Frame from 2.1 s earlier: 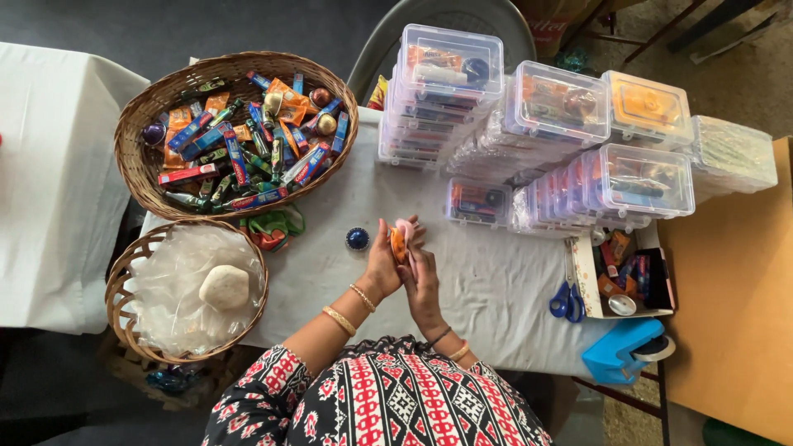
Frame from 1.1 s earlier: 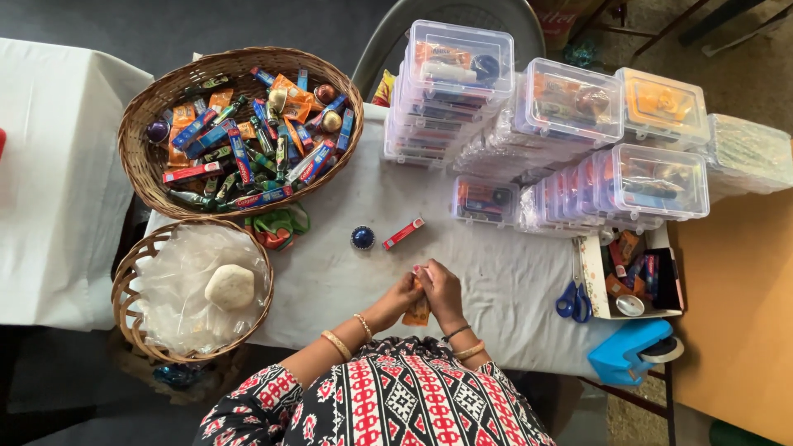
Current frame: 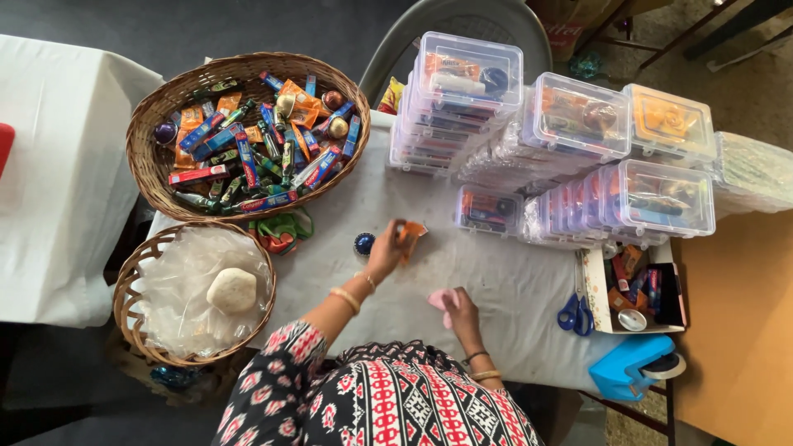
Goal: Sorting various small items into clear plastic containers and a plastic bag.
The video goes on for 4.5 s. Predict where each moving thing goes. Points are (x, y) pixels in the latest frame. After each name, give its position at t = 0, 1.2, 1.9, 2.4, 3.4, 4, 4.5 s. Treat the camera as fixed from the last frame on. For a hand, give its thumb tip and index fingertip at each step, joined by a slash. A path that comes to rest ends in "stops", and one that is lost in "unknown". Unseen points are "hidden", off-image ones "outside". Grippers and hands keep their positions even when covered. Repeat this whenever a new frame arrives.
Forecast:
orange soap packet: (410, 239) (395, 222) stops
pink cloth: (442, 302) (444, 306) (441, 309) (441, 310) hidden (393, 303) (402, 314)
small round jar with blue lid: (364, 244) (381, 252) stops
small dark green bottle: (287, 161) (287, 161) (287, 161) (287, 161) (393, 305) (408, 317) (401, 316)
red and blue toothpaste box: (247, 160) (247, 160) (227, 149) (222, 155) stops
left hand: (413, 239)/(406, 224) (372, 264)/(370, 237) (264, 194)/(237, 165) (298, 190)/(292, 172) (391, 308)/(396, 300) (405, 297)/(392, 295) (399, 299)/(394, 301)
right hand: (442, 297)/(446, 296) (448, 303)/(455, 296) (450, 302)/(454, 295) (446, 303)/(452, 296) (400, 312)/(399, 290) (398, 317)/(405, 294) (392, 319)/(393, 296)

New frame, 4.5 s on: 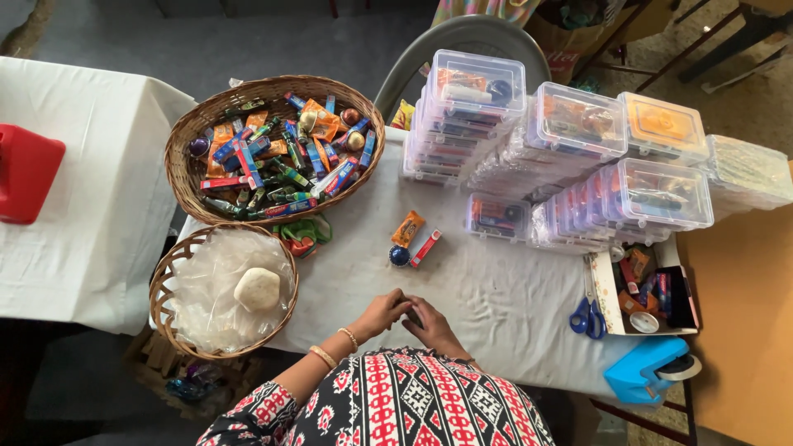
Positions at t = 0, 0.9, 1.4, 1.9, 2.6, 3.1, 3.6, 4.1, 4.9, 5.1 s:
pink cloth: (414, 302) (426, 324) (439, 330) (441, 327) (465, 296) stops
small dark green bottle: (413, 316) (419, 292) (430, 263) stops
clear plastic bag: hidden hidden hidden hidden hidden hidden hidden (210, 309) (170, 309) (208, 310)
left hand: (409, 302)/(404, 305) (421, 292)/(420, 289) (421, 277)/(428, 254) (310, 297)/(313, 284) (226, 307)/(214, 305) (221, 312)/(213, 303) (227, 319)/(221, 308) (201, 323)/(194, 315) (170, 332)/(168, 331) (203, 319)/(205, 314)
right hand: (403, 320)/(404, 298) (431, 309)/(430, 316) (448, 324)/(448, 322) (446, 321)/(447, 321) (433, 274)/(441, 256) (267, 298)/(259, 277) (258, 324)/(243, 279) (263, 306)/(263, 262) (267, 319)/(247, 284) (293, 277)/(283, 260)

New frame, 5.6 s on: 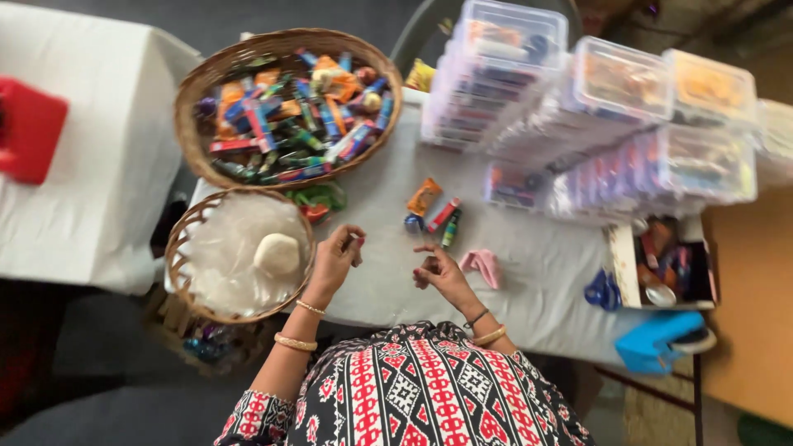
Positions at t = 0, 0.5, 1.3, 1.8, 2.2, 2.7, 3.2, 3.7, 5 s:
small dark green bottle: (451, 228) (451, 228) (451, 228) (451, 228) (451, 228) (451, 228) (451, 228) (447, 243) (455, 248)
clear plastic bag: (378, 248) (440, 273) (435, 267) (428, 272) (414, 270) (410, 266) (406, 254) (402, 262) (400, 255)
left hand: (363, 240)/(364, 239) (438, 272)/(437, 268) (410, 259)/(410, 259) (404, 258)/(399, 263) (398, 259)/(394, 257) (402, 303)/(411, 250) (379, 279)/(388, 251) (372, 274)/(375, 248) (376, 266)/(369, 265)
right hand: (416, 271)/(415, 250) (439, 283)/(443, 277) (461, 262)/(469, 261) (446, 265)/(450, 264) (438, 275)/(427, 270) (434, 261)/(411, 259) (461, 240)/(448, 252) (442, 251)/(457, 220) (460, 249)/(478, 236)

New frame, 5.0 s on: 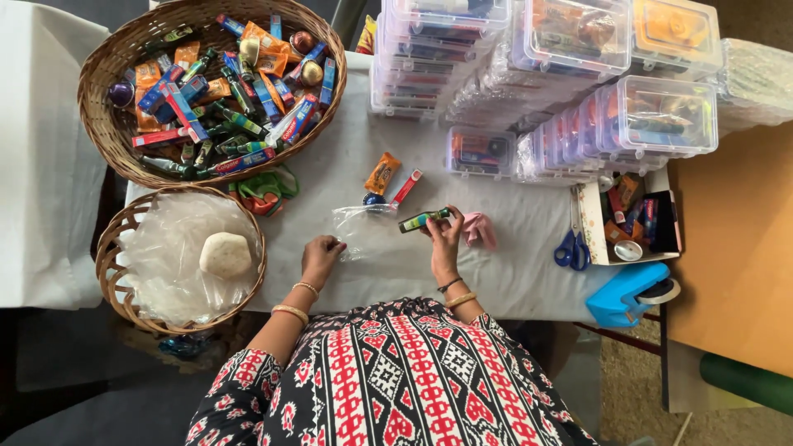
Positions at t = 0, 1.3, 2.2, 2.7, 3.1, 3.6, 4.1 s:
red and blue toothpaste box: (406, 187) (406, 187) (406, 187) (402, 189) (414, 209) (426, 228) (426, 220)
small dark green bottle: (424, 219) (368, 246) (360, 243) stops
left hand: (345, 245)/(338, 243) (344, 249)/(338, 241) (339, 250)/(339, 229) stops
right hand: (429, 220)/(447, 205) (395, 236)/(392, 233) (385, 238)/(382, 235) (416, 198)/(413, 176) (427, 208)/(424, 192) (436, 238)/(436, 225) (438, 227)/(437, 219)

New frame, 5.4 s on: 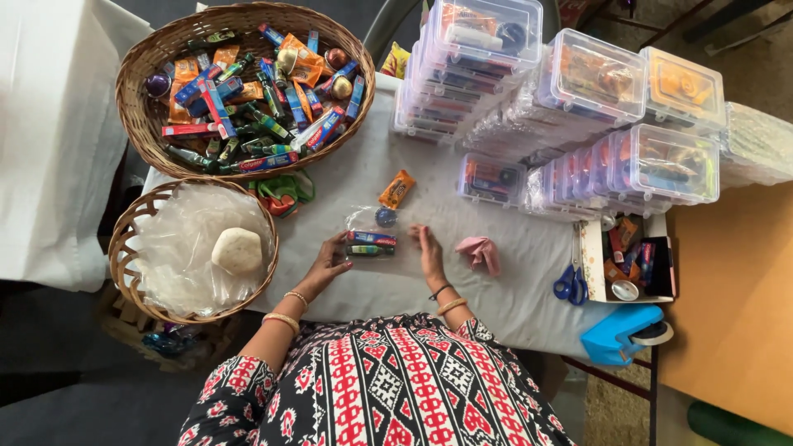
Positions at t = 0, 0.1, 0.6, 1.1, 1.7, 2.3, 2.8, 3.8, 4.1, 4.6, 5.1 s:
orange soap packet: (396, 188) (396, 188) (391, 197) (436, 221) (373, 224) (364, 216) stops
small round jar with blue lid: (385, 217) (385, 217) (385, 217) (385, 217) (385, 217) (385, 217) (396, 213) (428, 227) (413, 224) (414, 226) (397, 224)
right hand: (425, 227)/(412, 224) (429, 219)/(424, 216) (399, 199)/(393, 180) (441, 222)/(443, 217) (400, 225)/(399, 218) (414, 213)/(411, 199) (394, 221)/(400, 200) (424, 233)/(433, 213) (408, 228)/(417, 211) (414, 231)/(420, 219) (395, 235)/(401, 212)

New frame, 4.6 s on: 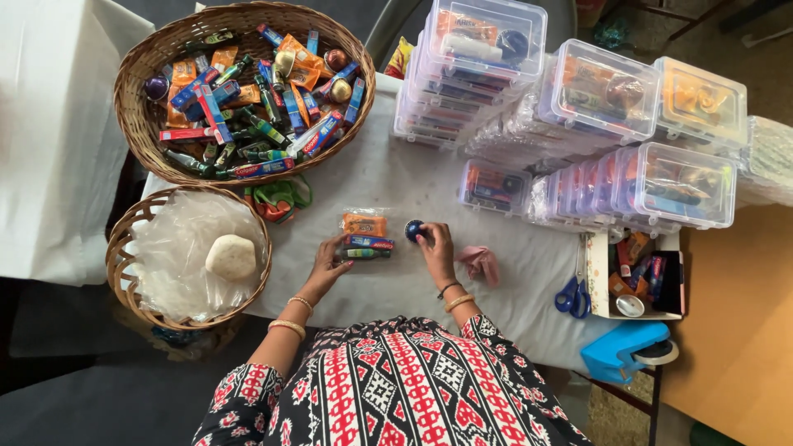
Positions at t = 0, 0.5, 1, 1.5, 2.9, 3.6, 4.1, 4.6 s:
orange soap packet: (363, 224) (363, 224) (363, 224) (363, 224) (363, 224) (391, 204) (389, 202) hidden
pink cloth: (478, 263) (478, 263) (478, 263) (478, 263) (478, 263) (478, 263) (479, 263) (382, 207)
small round jar with blue lid: (416, 230) (399, 227) (383, 225) (374, 224) (374, 221) (405, 206) (408, 205) hidden
red and blue toothpaste box: (369, 243) (369, 243) (369, 243) (369, 243) (369, 243) (404, 222) (403, 221) hidden
small dark green bottle: (365, 254) (365, 254) (365, 254) (365, 254) (365, 254) (401, 233) (402, 233) hidden
clear plastic bag: (372, 234) (371, 235) (370, 235) (369, 235) (379, 232) (412, 221) (420, 212) (420, 212)
left hand: (352, 266)/(347, 234) (351, 265)/(346, 233) (352, 267)/(348, 235) (353, 267)/(344, 232) (350, 256)/(343, 229) (375, 237)/(379, 216) (355, 266)/(359, 237) (351, 273)/(360, 245)
right hand: (416, 236)/(422, 224) (397, 238)/(404, 215) (390, 232)/(395, 216) (402, 220)/(391, 219) (400, 239)/(414, 223) (429, 229)/(431, 216) (481, 265)/(481, 249) (378, 224)/(379, 198)

